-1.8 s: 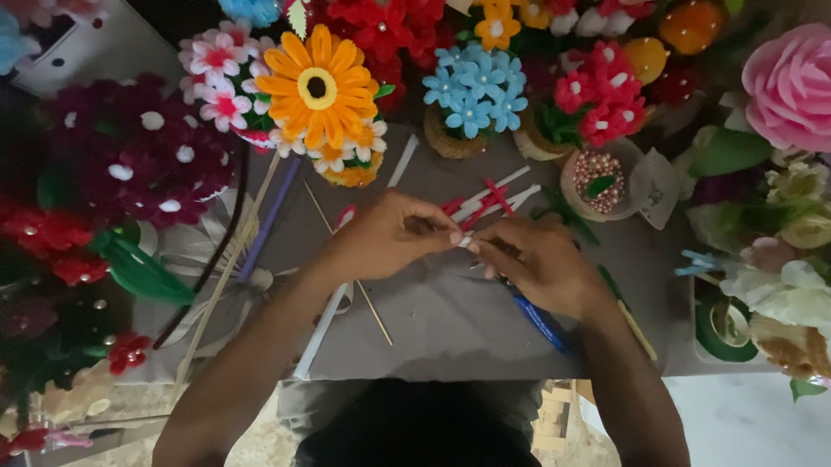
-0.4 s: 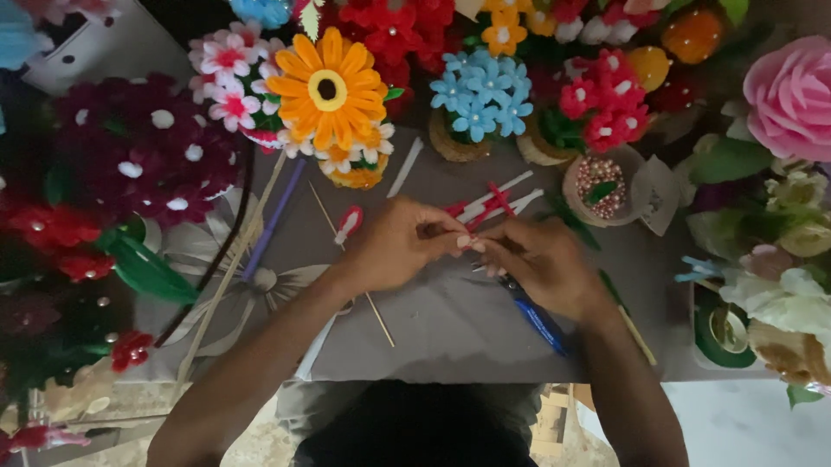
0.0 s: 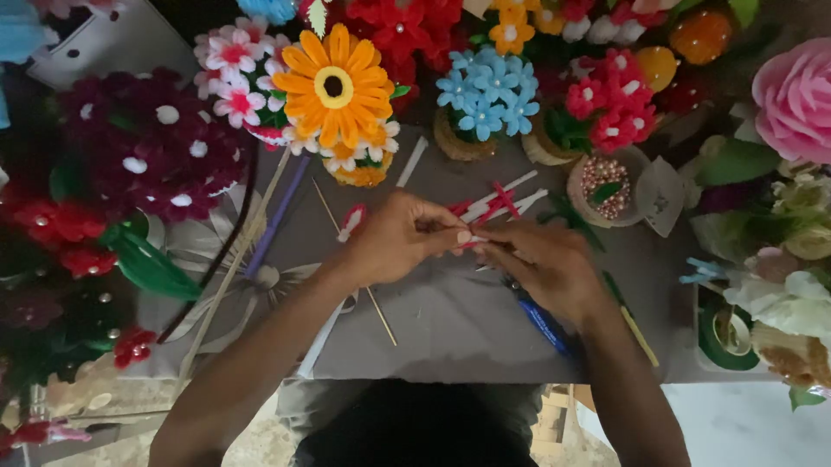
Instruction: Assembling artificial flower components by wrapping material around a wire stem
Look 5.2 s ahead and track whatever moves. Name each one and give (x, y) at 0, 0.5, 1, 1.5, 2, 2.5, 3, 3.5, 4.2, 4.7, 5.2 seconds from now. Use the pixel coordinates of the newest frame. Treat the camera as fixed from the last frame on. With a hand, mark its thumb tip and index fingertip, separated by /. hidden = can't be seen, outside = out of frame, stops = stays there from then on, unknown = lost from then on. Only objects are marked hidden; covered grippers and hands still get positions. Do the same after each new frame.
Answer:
left hand: (464, 234)/(468, 240) (468, 239)/(473, 242) (470, 247)/(477, 213) (472, 235)/(482, 222) (472, 237)/(480, 221) (467, 225)/(475, 228) (469, 226)/(469, 211) (463, 225)/(468, 220) (461, 206)/(468, 210) (466, 241)/(471, 244) (469, 242)/(475, 241)
right hand: (476, 243)/(471, 229) (484, 253)/(470, 238) (497, 239)/(487, 224) (502, 234)/(492, 220) (500, 236)/(493, 221) (487, 241)/(485, 227) (501, 233)/(492, 222) (498, 234)/(488, 221) (497, 237)/(486, 229) (498, 234)/(474, 228) (487, 247)/(477, 231)

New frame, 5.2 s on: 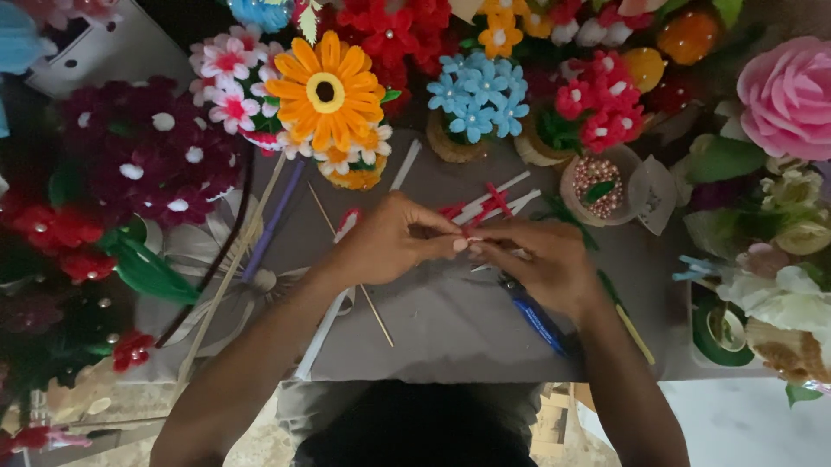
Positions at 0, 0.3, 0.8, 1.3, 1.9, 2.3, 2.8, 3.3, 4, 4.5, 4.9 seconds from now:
red and white pipe cleaner petal: (467, 240) (473, 237) (477, 230) (483, 227) (483, 228) (487, 228) (486, 224) (483, 224) (478, 232) (471, 220) (470, 220)
left hand: (463, 243)/(469, 241) (468, 246)/(474, 241) (471, 238)/(476, 228) (477, 237)/(477, 225) (474, 237)/(479, 225) (480, 238)/(482, 226) (479, 234)/(481, 222) (477, 235)/(480, 226) (472, 239)/(476, 230) (464, 228)/(470, 220) (471, 225)/(475, 222)
right hand: (481, 247)/(471, 231) (479, 247)/(473, 227) (483, 240)/(481, 231) (493, 229)/(486, 229) (486, 234)/(483, 233) (489, 236)/(482, 233) (485, 229)/(483, 226) (493, 233)/(486, 227) (498, 232)/(492, 223) (490, 224)/(486, 207) (482, 230)/(482, 215)

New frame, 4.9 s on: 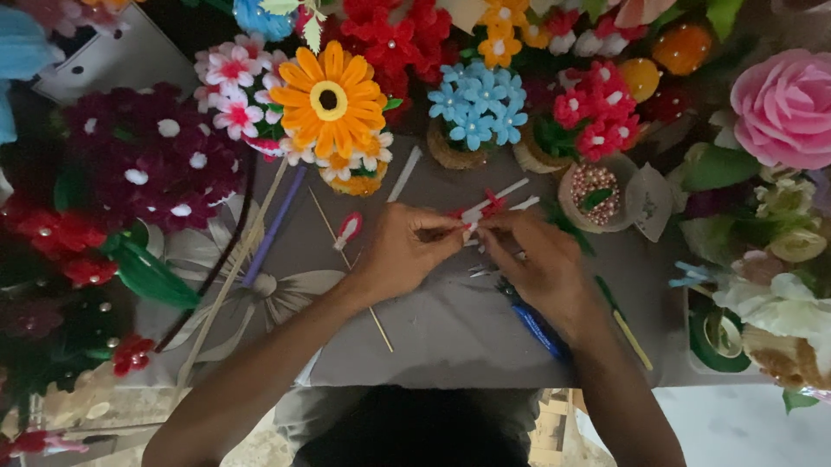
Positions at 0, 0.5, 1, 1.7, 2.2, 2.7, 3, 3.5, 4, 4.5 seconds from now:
red and white pipe cleaner petal: (469, 226) (471, 219) (477, 213) (487, 231) (490, 275) (488, 293) (494, 258) (498, 245) (494, 246) (493, 253)
left hand: (470, 231)/(474, 227) (468, 220)/(473, 218) (473, 224)/(475, 216) (478, 240)/(487, 234) (477, 276)/(486, 273) (477, 297)/(487, 292) (487, 263)/(496, 257) (488, 249)/(496, 249) (485, 249)/(492, 250) (487, 257)/(495, 253)
right hand: (481, 236)/(481, 221) (480, 231)/(477, 222) (481, 226)/(480, 222) (491, 242)/(499, 237) (492, 277)/(494, 273) (488, 291)/(490, 284) (500, 268)/(502, 262) (498, 253)/(504, 248) (494, 254)/(494, 243) (497, 262)/(497, 252)

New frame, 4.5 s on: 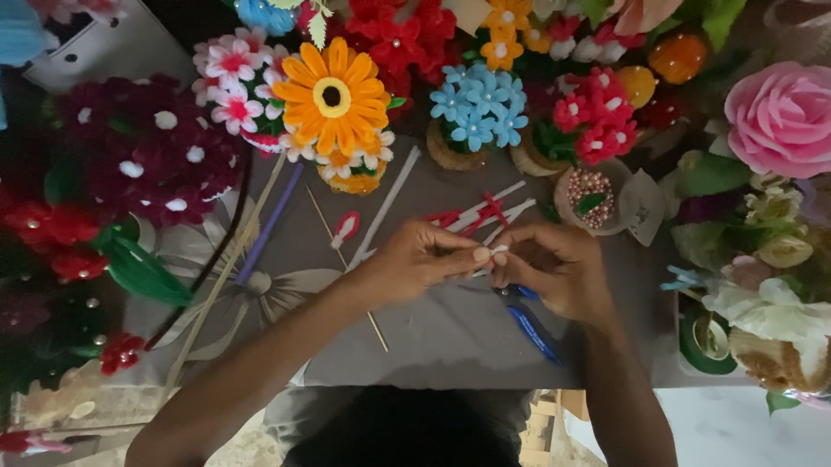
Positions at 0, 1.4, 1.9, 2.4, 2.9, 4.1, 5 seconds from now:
red and white pipe cleaner petal: (492, 254) (486, 245) (487, 243) (486, 239) (487, 231) (497, 266) (488, 264)
left hand: (486, 258)/(493, 254) (486, 253)/(493, 254) (485, 250)/(493, 250) (482, 246)/(488, 243) (483, 236)/(492, 242) (488, 268)/(498, 277) (480, 283)/(479, 283)
right hand: (496, 263)/(496, 254) (491, 249)/(486, 244) (494, 244)/(493, 247) (495, 237)/(492, 239) (495, 235)/(492, 238) (499, 269)/(504, 262) (495, 263)/(487, 257)

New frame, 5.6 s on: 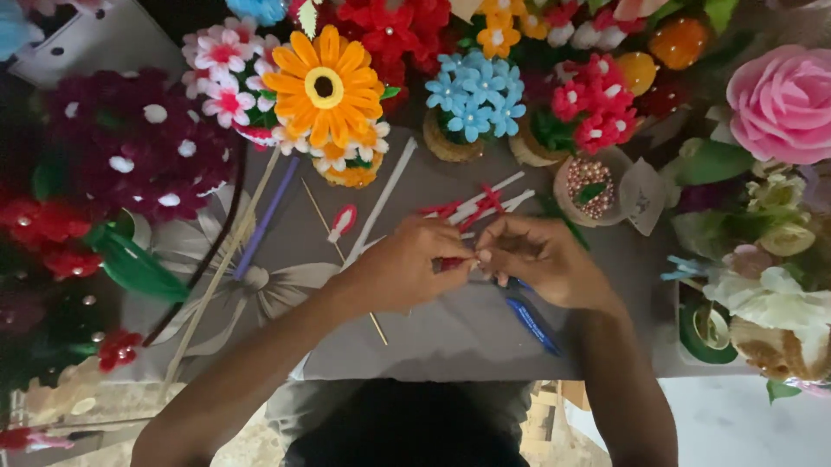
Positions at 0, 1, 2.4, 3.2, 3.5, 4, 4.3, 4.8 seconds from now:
red and white pipe cleaner petal: (461, 262) (466, 263) (481, 238) (479, 231) (477, 226) (480, 221) (476, 221) (478, 227)
left hand: (475, 266)/(458, 275) (461, 264)/(465, 272) (471, 244)/(481, 253) (471, 236)/(476, 242) (471, 231)/(475, 238) (474, 219)/(479, 231) (467, 223)/(470, 230) (471, 227)/(472, 234)
right hand: (482, 259)/(478, 254) (481, 265)/(472, 256) (475, 240)/(474, 233) (487, 229)/(481, 229) (487, 225)/(481, 222) (491, 216)/(487, 218) (493, 222)/(481, 204) (509, 224)/(486, 206)

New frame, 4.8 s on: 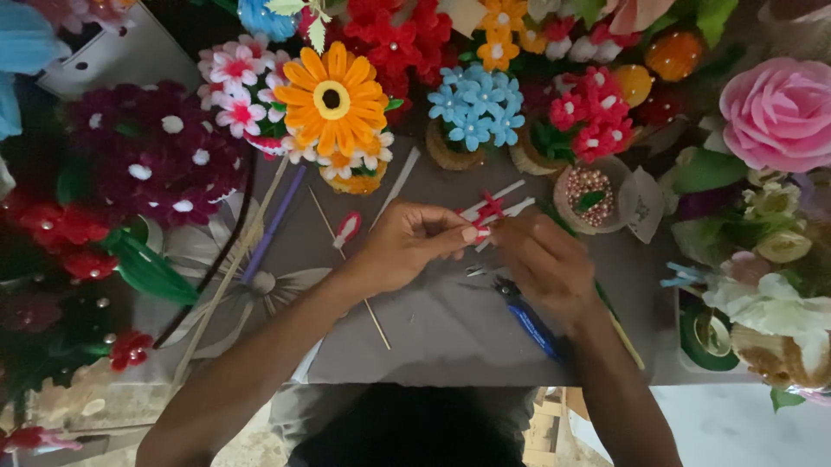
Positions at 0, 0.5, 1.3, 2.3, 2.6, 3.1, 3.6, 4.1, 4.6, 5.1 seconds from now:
red and white pipe cleaner petal: (479, 233) (475, 231) (468, 222) (468, 208) (481, 227) (485, 228) (489, 232) (490, 228) (493, 228) (497, 244)
left hand: (472, 234)/(473, 241) (469, 232)/(471, 240) (474, 222)/(473, 228) (478, 220)/(480, 216) (487, 234)/(491, 235) (482, 230)/(483, 232) (485, 232)/(488, 236) (482, 230)/(482, 228) (484, 231)/(486, 235) (490, 247)/(493, 248)
right hand: (509, 230)/(487, 213) (505, 221)/(488, 209) (484, 234)/(480, 237) (471, 232)/(474, 220) (482, 224)/(489, 210) (501, 222)/(489, 228) (503, 222)/(491, 229) (506, 217)/(494, 223) (508, 216)/(496, 221) (502, 231)/(494, 233)

